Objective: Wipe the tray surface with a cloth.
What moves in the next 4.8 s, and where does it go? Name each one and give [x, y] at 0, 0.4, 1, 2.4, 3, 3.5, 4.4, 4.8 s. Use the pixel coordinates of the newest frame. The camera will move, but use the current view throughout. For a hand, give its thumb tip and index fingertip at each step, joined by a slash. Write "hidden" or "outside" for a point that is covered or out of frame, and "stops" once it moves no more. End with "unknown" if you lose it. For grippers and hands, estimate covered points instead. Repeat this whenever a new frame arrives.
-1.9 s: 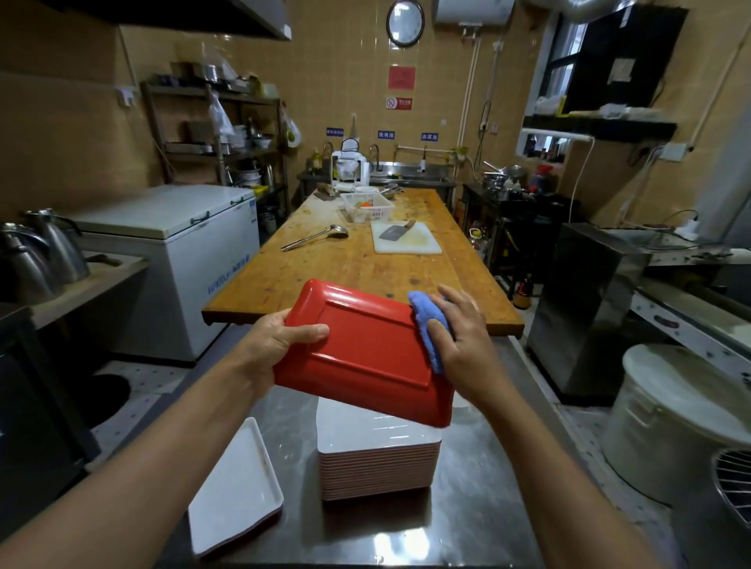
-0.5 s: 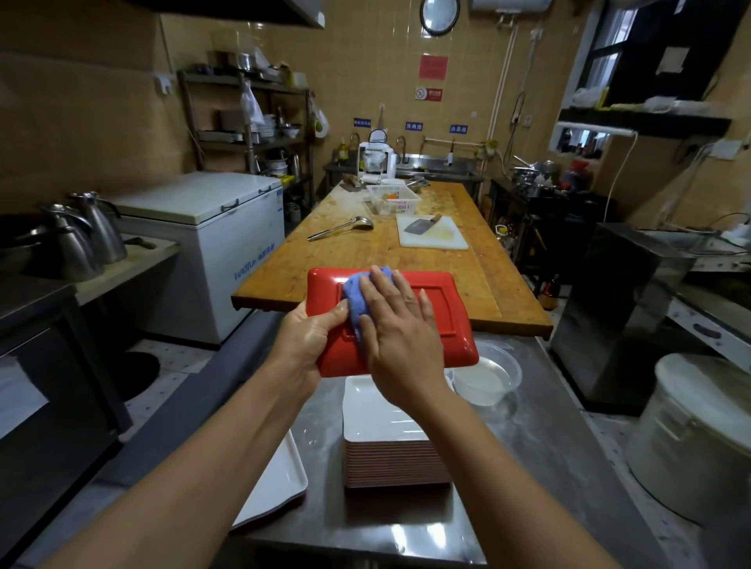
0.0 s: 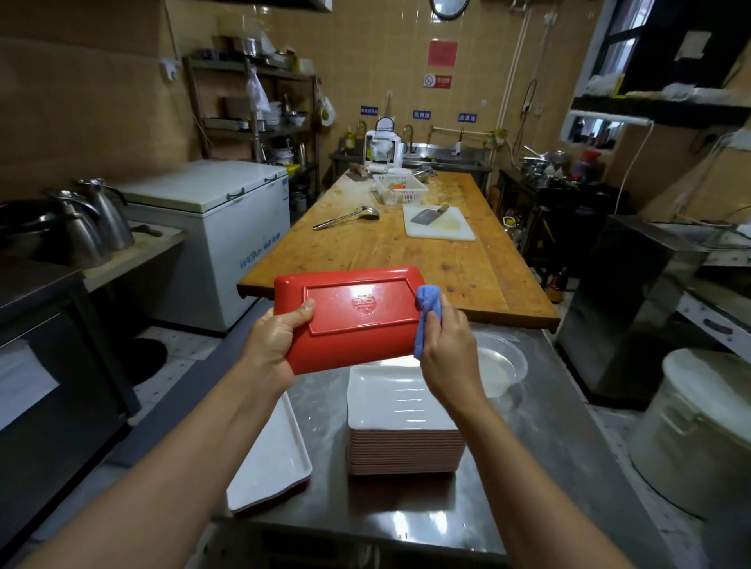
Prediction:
blue cleaning cloth: [427, 312] [392, 369] [338, 380] [379, 384] [436, 381] [432, 371] [359, 411] [386, 415]
red and white rectangular tray: [352, 317] [308, 342] [249, 420] [263, 439] stops
left hand: [320, 303]/[309, 296] [270, 331]/[258, 322] [237, 462]/[242, 442] [298, 489]/[276, 445] [356, 397]/[343, 381] [347, 407]/[356, 383] [346, 412]/[358, 384] [355, 406]/[350, 383]
right hand: [432, 313]/[422, 306] [396, 356]/[395, 366] [343, 368]/[334, 371] [385, 367]/[378, 365] [438, 381]/[442, 378] [440, 378]/[442, 374] [374, 416]/[356, 416] [404, 427]/[391, 416]

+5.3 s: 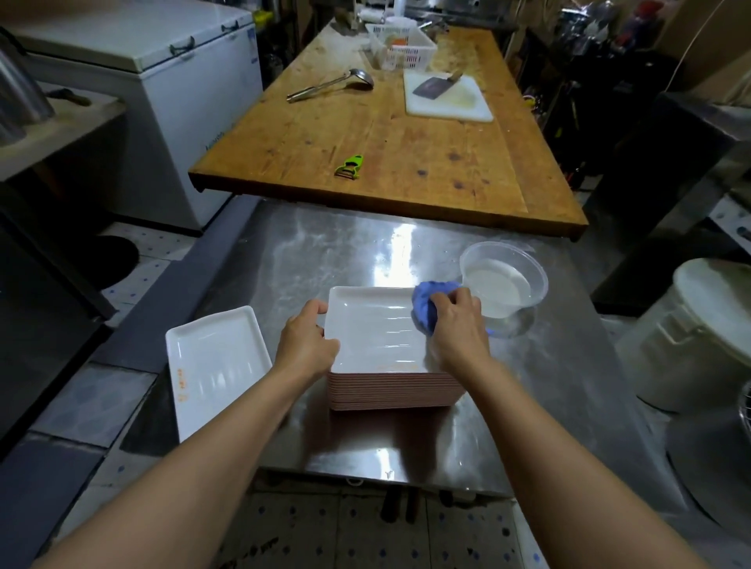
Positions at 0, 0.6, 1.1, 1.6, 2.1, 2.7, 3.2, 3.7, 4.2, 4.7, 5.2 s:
blue cleaning cloth: [429, 302] [337, 341] [416, 350] [496, 343] [541, 304] [419, 167] [485, 190] [473, 274] [546, 293] [500, 203] [434, 238]
red and white rectangular tray: [391, 330] [391, 330] [391, 330] [408, 334] [440, 294] [419, 357] [406, 317] [379, 219] [405, 280] [385, 262] [400, 234]
left hand: [330, 341]/[330, 314] [316, 306]/[339, 315] [337, 313]/[330, 300] [413, 365]/[407, 361] [412, 278]/[406, 280] [360, 258]/[365, 275] [326, 250]/[336, 257] [290, 200]/[293, 202] [333, 156]/[292, 102] [330, 224]/[326, 174] [338, 204]/[341, 187]
right hand: [440, 322]/[436, 300] [358, 354]/[330, 337] [444, 349]/[423, 339] [521, 357]/[498, 342] [564, 311]/[550, 290] [413, 195]/[405, 141] [491, 185]/[491, 142] [452, 258]/[487, 215] [513, 281]/[488, 230] [499, 209]/[496, 159] [417, 295]/[430, 220]

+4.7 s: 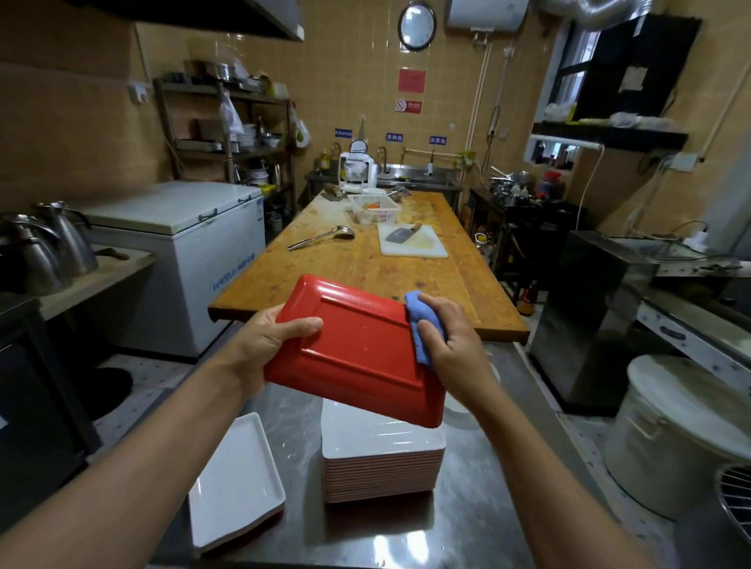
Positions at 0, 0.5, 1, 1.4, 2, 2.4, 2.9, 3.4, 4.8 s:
blue cleaning cloth: [421, 319] [386, 339] [334, 339] [389, 325] [347, 391] [341, 409] [353, 412] [372, 415] [381, 398]
red and white rectangular tray: [358, 348] [367, 336] [358, 339] [314, 345] [229, 384] [224, 455] [232, 475] [232, 466] [234, 462]
left hand: [332, 333]/[328, 309] [335, 324]/[336, 315] [328, 316]/[333, 321] [286, 328]/[285, 323] [231, 389]/[221, 394] [228, 490]/[233, 489] [245, 568]/[239, 527] [270, 505]/[249, 481] [327, 446]/[326, 410]
right hand: [421, 322]/[417, 297] [378, 369]/[384, 330] [325, 357]/[331, 315] [387, 326]/[395, 303] [352, 379]/[350, 384] [352, 396]/[341, 407] [364, 398]/[353, 404] [383, 400]/[373, 404] [389, 409]/[389, 396]

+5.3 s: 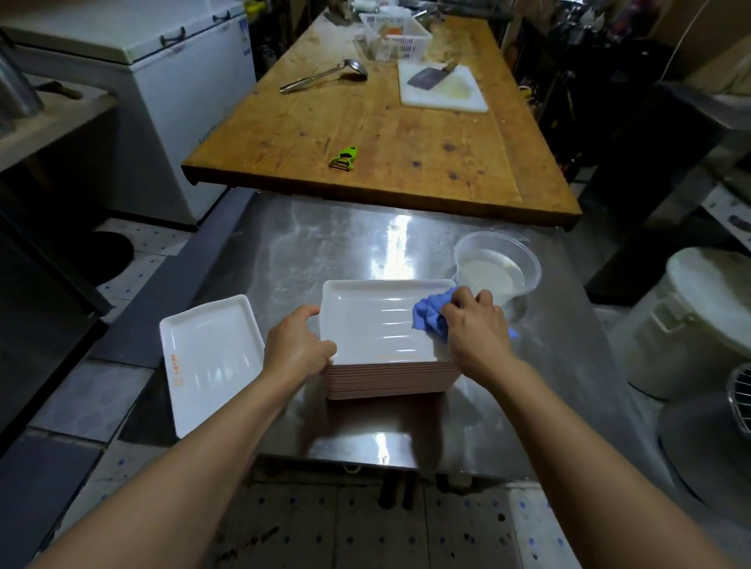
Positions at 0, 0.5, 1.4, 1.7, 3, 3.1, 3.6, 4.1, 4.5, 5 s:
blue cleaning cloth: [434, 312] [367, 344] [430, 307] [439, 345] [513, 202] [478, 180] [454, 165] [465, 195] [497, 254] [551, 259]
red and white rectangular tray: [391, 321] [391, 321] [391, 321] [391, 321] [422, 290] [421, 300] [404, 306] [393, 231] [383, 177] [388, 248]
left hand: [326, 349]/[325, 308] [320, 352]/[320, 311] [326, 350]/[326, 311] [324, 346]/[317, 306] [376, 265]/[384, 280] [373, 262]/[381, 279] [340, 268]/[358, 283] [309, 215]/[320, 224] [304, 181]/[313, 185] [320, 190]/[331, 157]
right hand: [446, 320]/[445, 314] [390, 366]/[375, 347] [442, 326]/[437, 318] [468, 342]/[457, 336] [513, 209]/[524, 198] [471, 198]/[483, 159] [453, 172]/[445, 157] [452, 190]/[477, 174] [473, 225]/[511, 201] [518, 253]/[494, 200]

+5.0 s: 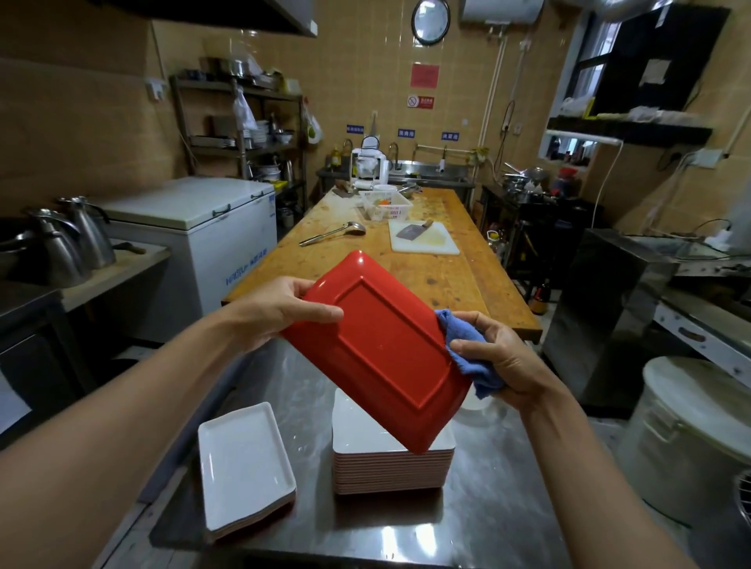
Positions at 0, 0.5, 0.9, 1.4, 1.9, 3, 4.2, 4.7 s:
blue cleaning cloth: [468, 352] [445, 304] [415, 324] [352, 302] [379, 332] [350, 390] [389, 393] [421, 420]
red and white rectangular tray: [380, 348] [381, 329] [383, 326] [363, 326] [299, 340] [240, 443] [243, 454] [243, 454]
left hand: [350, 321]/[349, 303] [345, 324]/[344, 302] [350, 320]/[344, 318] [321, 315]/[324, 309] [257, 333]/[258, 329] [242, 498]/[245, 489] [306, 438]/[294, 431] [332, 436]/[336, 421]
right hand: [448, 349]/[437, 322] [443, 315]/[443, 288] [401, 362]/[402, 321] [343, 318]/[341, 283] [380, 331]/[372, 330] [356, 380]/[347, 377] [393, 384]/[399, 379] [424, 429]/[426, 424]

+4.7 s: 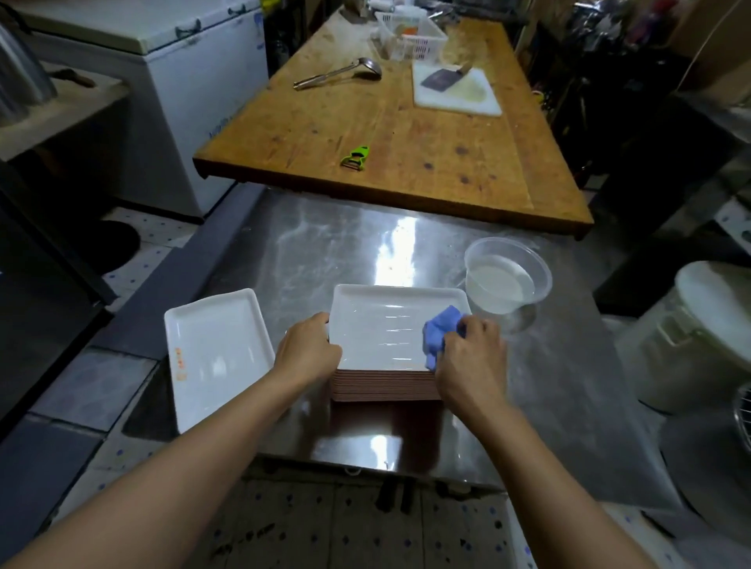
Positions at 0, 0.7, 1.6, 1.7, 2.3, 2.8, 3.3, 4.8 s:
blue cleaning cloth: [441, 332] [367, 298] [349, 349] [360, 349] [435, 307] [381, 340] [471, 351] [489, 176]
red and white rectangular tray: [400, 327] [400, 327] [400, 327] [400, 327] [400, 327] [400, 327] [400, 327] [407, 292]
left hand: [329, 345]/[334, 325] [332, 344]/[342, 317] [322, 340]/[344, 317] [332, 335]/[342, 315] [337, 346]/[333, 316] [334, 347]/[330, 320] [331, 347]/[326, 318] [354, 252]/[368, 267]
right hand: [445, 344]/[447, 337] [377, 310]/[371, 294] [362, 365]/[341, 348] [373, 366]/[353, 348] [442, 329]/[438, 305] [393, 362]/[372, 341] [482, 361]/[472, 348] [510, 189]/[504, 150]

